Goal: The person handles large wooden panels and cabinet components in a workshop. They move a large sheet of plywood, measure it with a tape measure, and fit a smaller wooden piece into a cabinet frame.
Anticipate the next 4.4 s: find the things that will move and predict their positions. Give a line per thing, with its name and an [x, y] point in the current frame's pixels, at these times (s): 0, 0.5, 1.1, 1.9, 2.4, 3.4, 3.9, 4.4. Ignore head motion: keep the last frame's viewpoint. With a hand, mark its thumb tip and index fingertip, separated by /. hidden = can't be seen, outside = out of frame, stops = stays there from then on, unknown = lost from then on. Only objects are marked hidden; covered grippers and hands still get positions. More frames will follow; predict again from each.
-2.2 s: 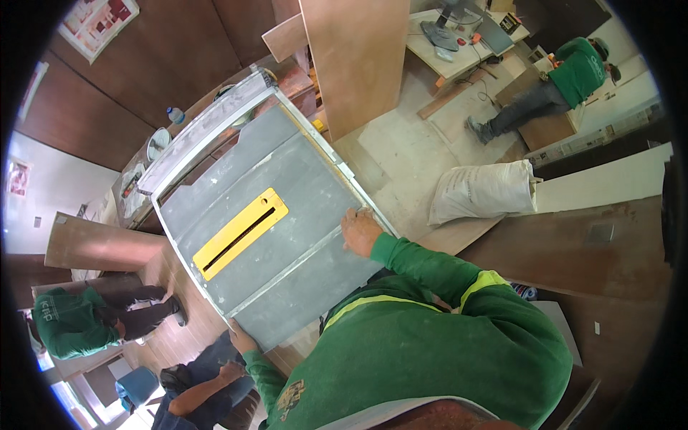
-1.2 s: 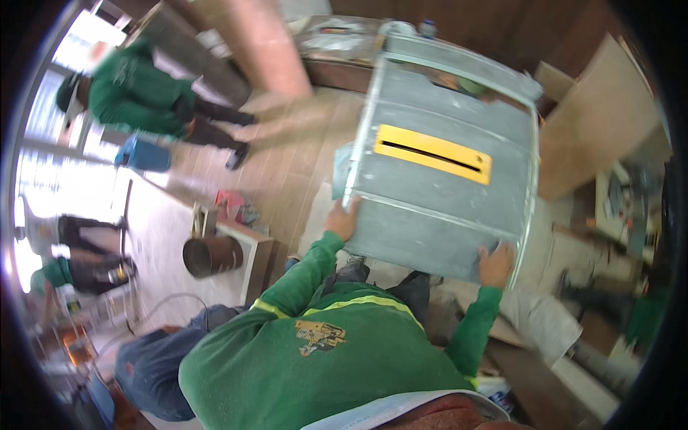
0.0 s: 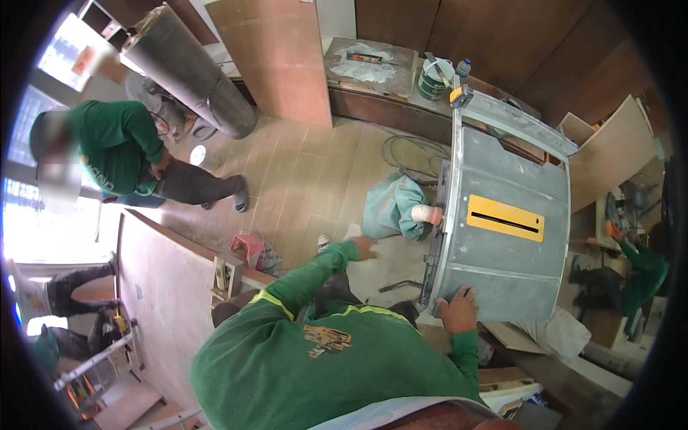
large plywood sheet with label: [279, 60] [279, 60] [279, 60] [277, 45] [263, 62] [404, 41] [442, 170] [424, 237]
left hand: [381, 257]/[377, 241] [275, 154]/[271, 143] [233, 4]/outside outside/[235, 1] [202, 21]/[197, 19] outside [360, 50]/[371, 61] [455, 139]/[453, 149]
right hand: [441, 301]/[469, 286] [434, 295]/[459, 293] [375, 129]/[391, 128] outside [294, 40]/[314, 41] [314, 127]/[328, 137] [286, 260]/[289, 262] [344, 325]/[337, 332]

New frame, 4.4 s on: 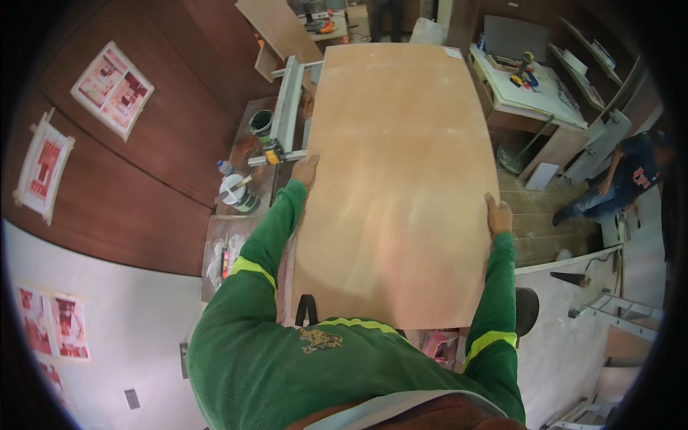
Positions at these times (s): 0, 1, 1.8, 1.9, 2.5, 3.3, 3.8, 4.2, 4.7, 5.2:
large plywood sheet with label: [394, 172] [383, 138] [398, 132] [403, 129] [392, 119] [371, 112] [390, 115] [389, 116] [373, 112] [373, 112]
left hand: [315, 153]/[322, 156] [300, 207]/[299, 218] [400, 223]/[401, 199] [408, 220]/[412, 198] [391, 212]/[404, 196] [279, 200]/[276, 181] [401, 145]/[393, 128] [413, 140]/[399, 127] [414, 138]/[398, 128] [410, 136]/[391, 134]
right hand: [490, 196]/[496, 204] [474, 205]/[477, 210] [410, 326]/[410, 324] [411, 327]/[411, 324] [415, 340]/[414, 342] [434, 304]/[433, 305] [443, 278]/[446, 281] [478, 275]/[478, 277] [496, 258]/[495, 258] [522, 184]/[521, 188]

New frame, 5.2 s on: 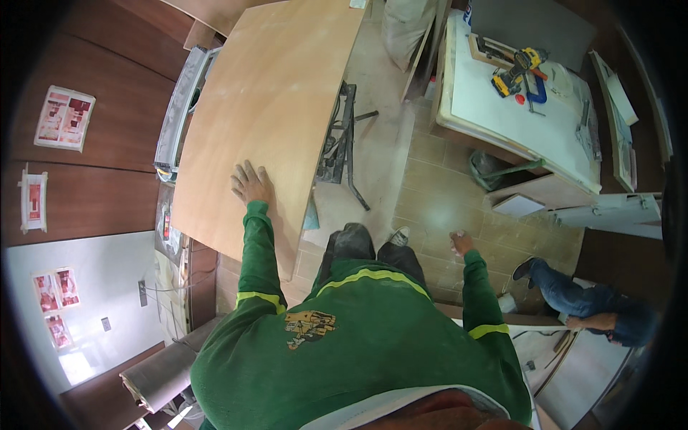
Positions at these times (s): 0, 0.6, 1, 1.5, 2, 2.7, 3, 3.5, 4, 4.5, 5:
left hand: [260, 171]/[243, 165] [266, 122]/[243, 126] [262, 110]/[238, 115] [254, 109]/[236, 117] [263, 74]/[248, 90] [278, 30]/[262, 41] [279, 32]/[264, 40] [277, 33]/[263, 43] [274, 43]/[262, 56] [264, 45]/[271, 60] outside/[275, 5]
right hand: [448, 234]/[448, 238] [391, 140]/[390, 141] [395, 86]/[398, 88] [389, 38]/[394, 39] [383, 15]/[388, 17] outside outside outside outside outside outside

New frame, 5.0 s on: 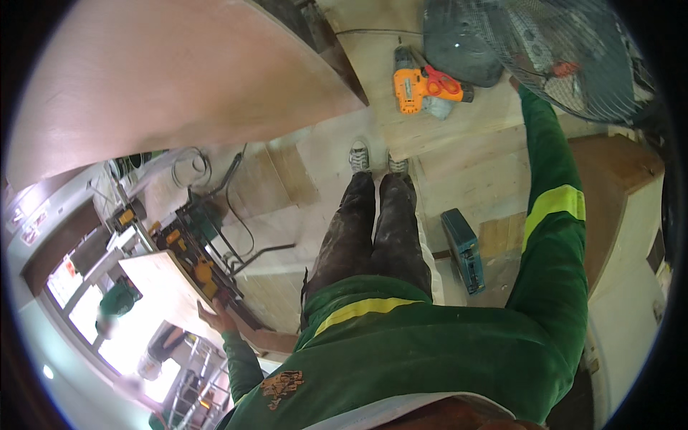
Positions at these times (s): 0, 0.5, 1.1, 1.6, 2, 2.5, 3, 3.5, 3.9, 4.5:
red tape measure: [523, 84] [526, 105] [406, 256] [310, 271] [254, 310] [299, 350] [272, 286] [180, 290] [181, 287] [201, 280]
left hand: [216, 298]/[198, 298] [425, 172]/[418, 150] [393, 237]/[398, 236] [283, 260]/[307, 250] [244, 313]/[253, 305] [168, 308]/[163, 304] [194, 308]/[188, 310] [230, 330]/[222, 331] [228, 336]/[226, 339] [229, 337]/[226, 339]
right hand: [511, 66]/[518, 51] [521, 98]/[523, 93] [392, 260]/[391, 241] [299, 285]/[307, 259] [251, 323]/[250, 304] [345, 293]/[358, 285] [253, 285]/[270, 286] [171, 293]/[184, 294] [174, 291]/[184, 292] [190, 283]/[202, 283]

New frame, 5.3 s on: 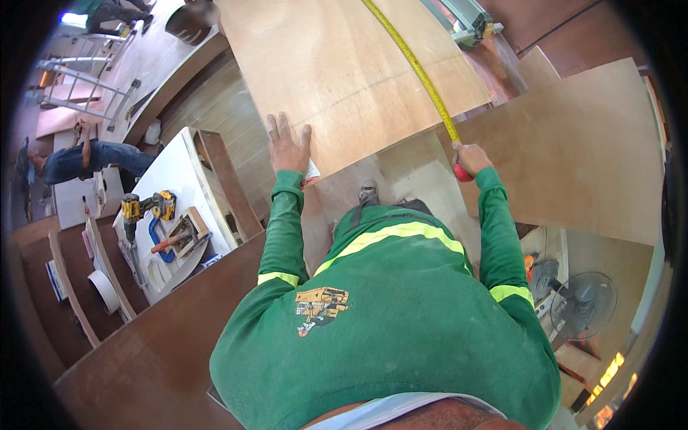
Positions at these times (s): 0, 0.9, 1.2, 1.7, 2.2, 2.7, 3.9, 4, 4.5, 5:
red tape measure: [462, 171] [462, 164] [462, 161] [363, 116] [368, 115] [335, 86] [217, 15] [231, 9] [230, 15] [223, 20]
left hand: [309, 130]/[282, 116] [305, 128]/[276, 115] [290, 134]/[272, 128] [351, 142]/[342, 135] [284, 143]/[280, 134] [212, 107]/[209, 101] [228, 9]/[233, 8] [241, 9]/[242, 3] [235, 19]/[234, 6] [227, 23]/[225, 11]
right hand: [455, 145]/[459, 158] [454, 140]/[459, 150] [448, 130]/[449, 150] [354, 90]/[353, 104] [363, 86]/[360, 101] [334, 67]/[334, 77] [321, 62]/[341, 56] [325, 62]/[345, 58] [314, 68]/[334, 66] [307, 73]/[326, 71]

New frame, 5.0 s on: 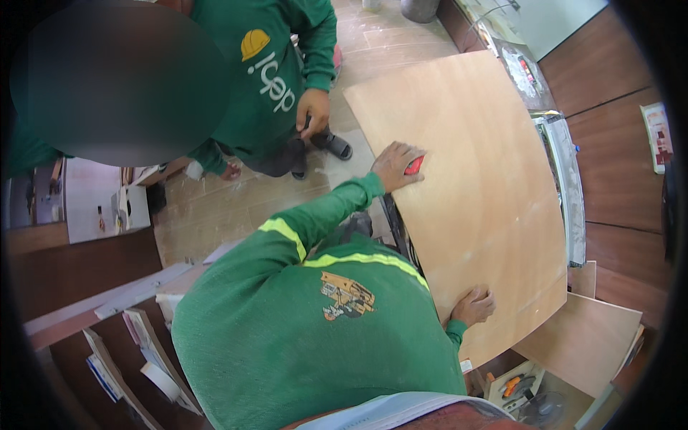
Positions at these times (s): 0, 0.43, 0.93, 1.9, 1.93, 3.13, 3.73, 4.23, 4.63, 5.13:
red tape measure: [414, 166] [414, 161] [364, 114] [311, 97] [306, 98] hidden hidden hidden hidden hidden
left hand: [420, 177]/[421, 152] [421, 176]/[423, 148] [376, 127]/[371, 103] [322, 94]/[310, 96] [322, 95]/[311, 96] [280, 103]/[276, 114] [337, 55]/[333, 64] [350, 43]/[345, 53] [335, 15]/[327, 24] outside
right hand: [478, 289]/[491, 292] [479, 258]/[493, 260] [493, 186]/[492, 173] outside outside unknown

